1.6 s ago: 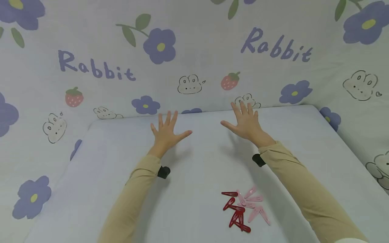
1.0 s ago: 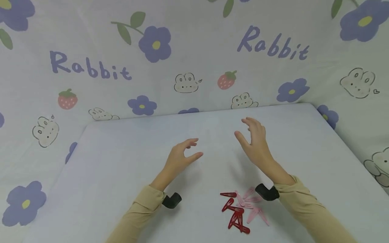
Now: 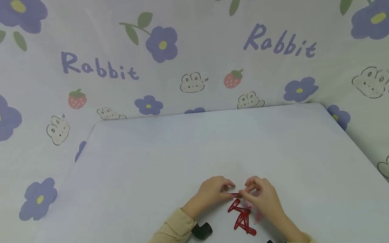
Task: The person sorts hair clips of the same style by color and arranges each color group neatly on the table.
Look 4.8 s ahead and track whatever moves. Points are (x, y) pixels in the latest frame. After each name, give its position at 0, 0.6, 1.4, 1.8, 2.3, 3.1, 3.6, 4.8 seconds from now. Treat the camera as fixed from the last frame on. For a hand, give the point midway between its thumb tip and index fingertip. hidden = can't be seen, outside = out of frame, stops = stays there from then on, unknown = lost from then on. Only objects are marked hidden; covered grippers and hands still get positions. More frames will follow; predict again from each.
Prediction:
red hair clip: (236, 195) (237, 194) (231, 189) (226, 186) (208, 170) (172, 161) (154, 148) (144, 140)
red hair clip: (234, 205) (234, 205) (233, 203) (234, 205) (234, 205) (233, 204) (232, 207) (229, 198)
left hand: (234, 186) (234, 187) (227, 184) (224, 181) (210, 167) (178, 157) (161, 146) (153, 139)
right hand: (242, 183) (237, 190) (233, 193) stops

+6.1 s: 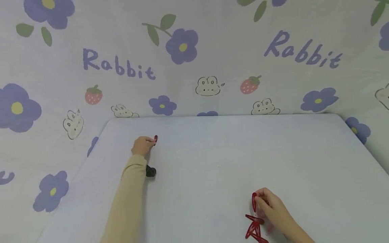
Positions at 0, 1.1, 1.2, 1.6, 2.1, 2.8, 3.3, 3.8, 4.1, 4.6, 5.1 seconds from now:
red hair clip: (254, 201) (248, 175) (245, 169) (228, 153) (203, 146) (189, 138) (182, 135) (176, 139) (173, 139) (166, 142) (163, 143)
right hand: (252, 189) (246, 167) (243, 162) (228, 148) (205, 142) (193, 134) (186, 130) (179, 135) (178, 135) (172, 138) (169, 138)

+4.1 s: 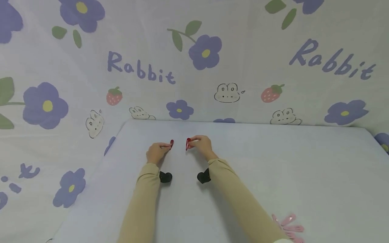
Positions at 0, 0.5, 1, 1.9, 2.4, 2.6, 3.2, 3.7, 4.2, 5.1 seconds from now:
red hair clip: (188, 144) (180, 146) stops
right hand: (193, 140) (186, 142) (184, 142) (185, 141) (189, 141) (192, 139) (200, 130) (213, 136) (247, 151) (275, 210)

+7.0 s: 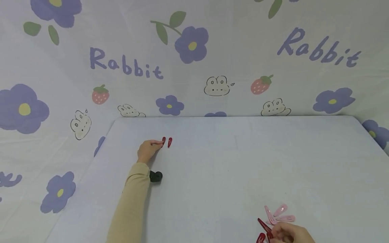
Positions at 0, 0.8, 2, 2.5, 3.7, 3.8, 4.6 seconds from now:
red hair clip: (270, 236) (282, 222) (218, 160) (201, 156) (178, 138) (178, 139) (177, 141)
right hand: (265, 226) (274, 208) (219, 156) (204, 151) (184, 136) (184, 136) (183, 139)

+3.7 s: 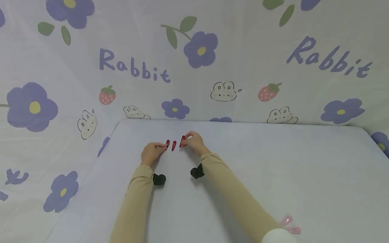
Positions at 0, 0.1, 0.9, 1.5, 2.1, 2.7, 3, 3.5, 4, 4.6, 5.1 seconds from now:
right hand: (188, 139) (188, 140) (187, 143) (188, 143) (187, 137) (189, 135) (189, 135) (208, 140) (246, 159) (271, 199) (269, 216)

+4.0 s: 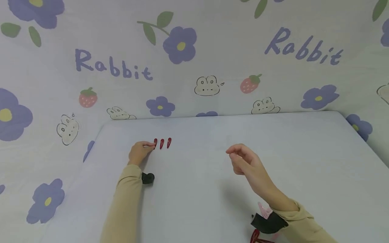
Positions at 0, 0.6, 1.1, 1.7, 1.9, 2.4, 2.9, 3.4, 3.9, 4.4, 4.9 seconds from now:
red hair clip: (260, 223) (260, 223) (260, 223) (260, 224) (259, 225) (257, 227) (257, 226) (261, 216) (255, 210) (234, 184) (215, 159)
right hand: (229, 151) (255, 187) (254, 204) (251, 209) (252, 208) (253, 217) (254, 217) (256, 204) (250, 198) (232, 175) (216, 153)

